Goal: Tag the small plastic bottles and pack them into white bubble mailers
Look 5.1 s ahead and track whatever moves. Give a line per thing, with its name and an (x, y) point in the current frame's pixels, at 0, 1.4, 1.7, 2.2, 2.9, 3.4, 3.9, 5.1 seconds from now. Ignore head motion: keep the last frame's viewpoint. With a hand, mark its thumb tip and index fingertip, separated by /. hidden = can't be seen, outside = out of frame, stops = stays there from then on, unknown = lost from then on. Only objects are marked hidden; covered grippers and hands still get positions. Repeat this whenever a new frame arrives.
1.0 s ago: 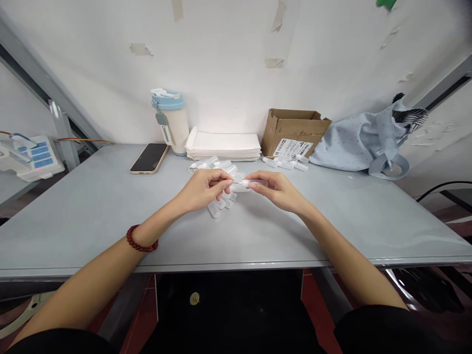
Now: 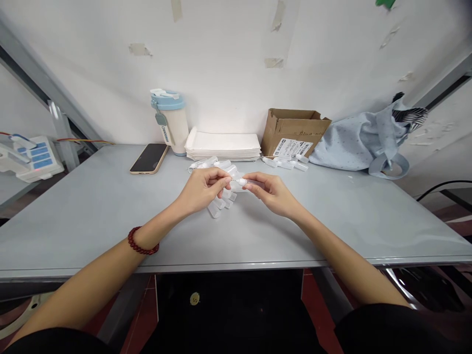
small clear plastic bottle: (248, 183) (245, 184) (245, 187) (245, 185) (244, 187) (245, 185) (243, 181) (211, 162)
left hand: (232, 180)/(231, 187) (232, 180)/(228, 190) (234, 185)/(229, 194) (228, 179)/(223, 192) (231, 184)/(226, 194) (232, 184)/(227, 193) (228, 178)/(223, 187) (204, 161)/(205, 165)
right hand: (245, 184)/(238, 183) (241, 186)/(236, 184) (241, 190)/(236, 190) (241, 188)/(235, 187) (241, 189)/(235, 190) (242, 188)/(234, 187) (242, 186)/(237, 180) (276, 167)/(269, 168)

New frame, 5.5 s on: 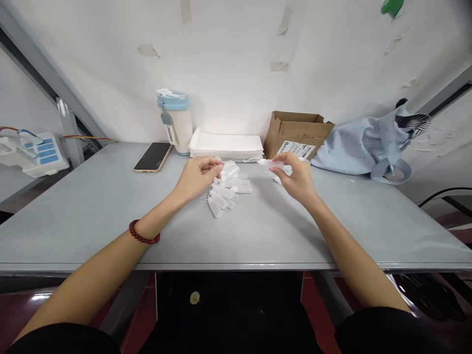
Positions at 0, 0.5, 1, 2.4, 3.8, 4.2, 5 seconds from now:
small clear plastic bottle: (274, 164) (259, 173) (256, 175) (256, 177) (252, 182) stops
left hand: (224, 168)/(224, 169) (234, 180)/(234, 185) (234, 176)/(231, 184) (235, 176)/(233, 186) (238, 184)/(233, 193) (238, 185)/(233, 194) (236, 181)/(232, 194)
right hand: (273, 167)/(271, 163) (260, 177)/(258, 171) (257, 180)/(255, 173) (257, 180)/(254, 175) (252, 185)/(248, 181) stops

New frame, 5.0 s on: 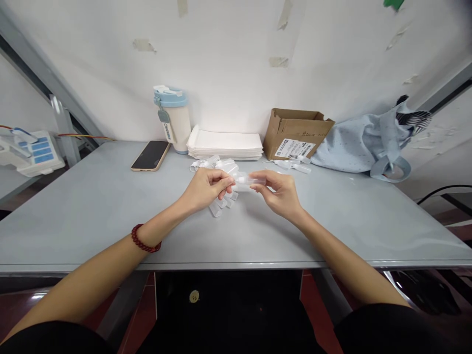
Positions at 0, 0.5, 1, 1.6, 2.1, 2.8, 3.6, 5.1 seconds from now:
small clear plastic bottle: (250, 180) (224, 151) (214, 158) stops
small clear plastic bottle: hidden hidden (282, 170) (281, 176) (259, 172) (256, 178) stops
left hand: (235, 180)/(231, 193) (208, 152)/(208, 163) (202, 158)/(201, 169) (204, 154)/(203, 168) (228, 171)/(228, 175) (235, 180)/(233, 190) stops
right hand: (251, 184)/(248, 179) (256, 174)/(256, 158) (279, 174)/(278, 166) (279, 179)/(277, 174) (260, 179)/(256, 173) (254, 181)/(251, 175) (254, 181)/(250, 176) (252, 184)/(247, 179)

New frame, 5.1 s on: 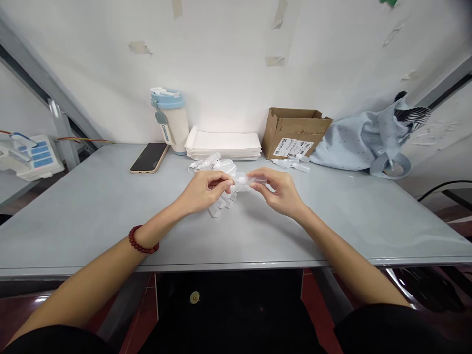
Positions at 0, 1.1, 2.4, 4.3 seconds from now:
small clear plastic bottle: (251, 180) (251, 178) (250, 184) (220, 167)
left hand: (233, 183)/(232, 192) (234, 180)/(231, 190) (235, 187)/(233, 197) (211, 165)/(209, 176)
right hand: (250, 183)/(245, 179) (250, 182)/(246, 177) (247, 187)/(242, 182) (279, 164)/(275, 160)

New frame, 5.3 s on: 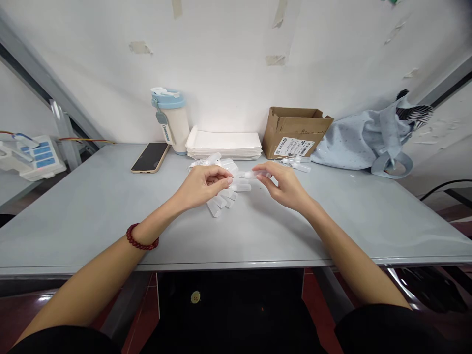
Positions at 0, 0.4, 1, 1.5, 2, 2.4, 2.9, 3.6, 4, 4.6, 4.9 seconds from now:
small clear plastic bottle: (257, 174) (256, 175) (255, 177) (254, 177) (252, 179) (250, 180) (253, 177) (251, 181) (251, 182) (224, 152) (217, 158)
left hand: (234, 181)/(233, 182) (234, 179)/(232, 187) (235, 180)/(234, 190) (235, 180)/(234, 189) (234, 182)/(233, 190) (233, 183)/(233, 191) (233, 179)/(231, 191) (235, 183)/(232, 194) (236, 186)/(234, 195) (209, 159)/(209, 166) (204, 161)/(204, 168)
right hand: (258, 176)/(251, 174) (257, 175)/(252, 172) (255, 176)/(250, 174) (255, 177)/(249, 175) (253, 181)/(246, 178) (252, 181)/(245, 180) (253, 178)/(247, 176) (252, 181)/(246, 179) (251, 182)/(244, 181) (265, 169)/(260, 159) (288, 163)/(283, 154)

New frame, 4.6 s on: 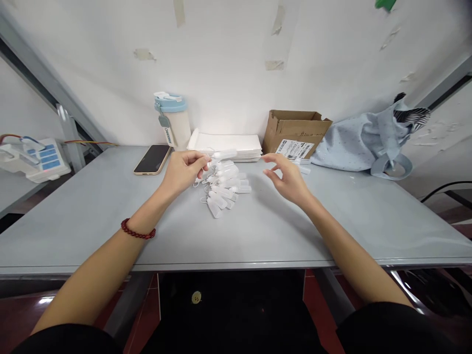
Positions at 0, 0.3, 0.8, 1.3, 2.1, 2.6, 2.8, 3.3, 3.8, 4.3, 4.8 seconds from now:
small clear plastic bottle: hidden (292, 167) (296, 167) (293, 168) (265, 175) (262, 182) (260, 185) (259, 185) (258, 185) (257, 187) (255, 190)
left hand: (210, 161)/(210, 168) (205, 163)/(205, 170) (201, 160)/(199, 172) (203, 159)/(204, 170) (231, 182)/(233, 178) (237, 187)/(237, 190) (239, 186)/(239, 191) (240, 186)/(240, 192) (240, 187)/(239, 193) (240, 189)/(238, 196) (239, 192)/(236, 201)
right hand: (265, 171)/(260, 161) (288, 165)/(283, 156) (297, 171)/(293, 163) (293, 172)/(290, 168) (264, 171)/(256, 173) (257, 175)/(252, 179) (254, 178)/(249, 183) (255, 178)/(249, 183) (255, 178)/(249, 182) (253, 181)/(250, 186) (250, 184)/(247, 188)

